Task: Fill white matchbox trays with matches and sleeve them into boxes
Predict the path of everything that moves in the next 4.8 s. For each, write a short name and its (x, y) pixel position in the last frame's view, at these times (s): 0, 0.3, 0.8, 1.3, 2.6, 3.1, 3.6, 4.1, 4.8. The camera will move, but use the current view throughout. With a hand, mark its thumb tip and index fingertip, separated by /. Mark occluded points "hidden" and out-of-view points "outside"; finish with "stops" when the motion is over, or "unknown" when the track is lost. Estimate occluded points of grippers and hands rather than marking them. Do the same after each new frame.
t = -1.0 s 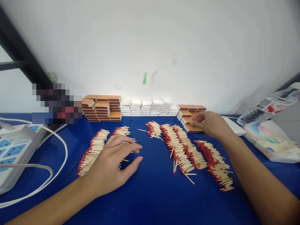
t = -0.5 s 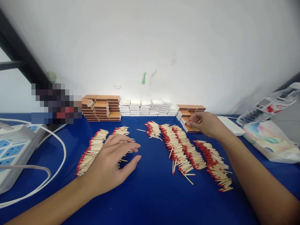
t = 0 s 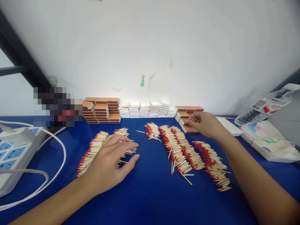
small bunch of red-tipped matches: hidden hidden hidden hidden hidden hidden hidden (155, 143) (144, 167)
left hand: (135, 152)/(138, 147) (109, 117)/(107, 114) (108, 106)/(93, 110) (146, 106)/(143, 103) (144, 170)/(148, 161) (146, 173)/(149, 159) (145, 172)/(144, 159) (144, 170)/(142, 162) (142, 166)/(140, 159)
right hand: (185, 121)/(189, 124) (186, 118)/(189, 121) (187, 116)/(188, 120) (183, 117)/(184, 121) (161, 137)/(164, 141) (156, 140)/(157, 141) (156, 140)/(159, 142) (157, 142)/(159, 143) (149, 160)/(152, 164)

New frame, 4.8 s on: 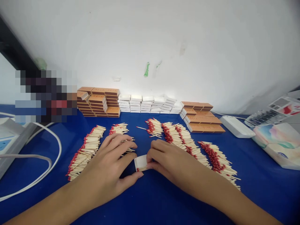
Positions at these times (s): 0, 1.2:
right hand: (149, 161)/(152, 165) (157, 141)/(157, 147)

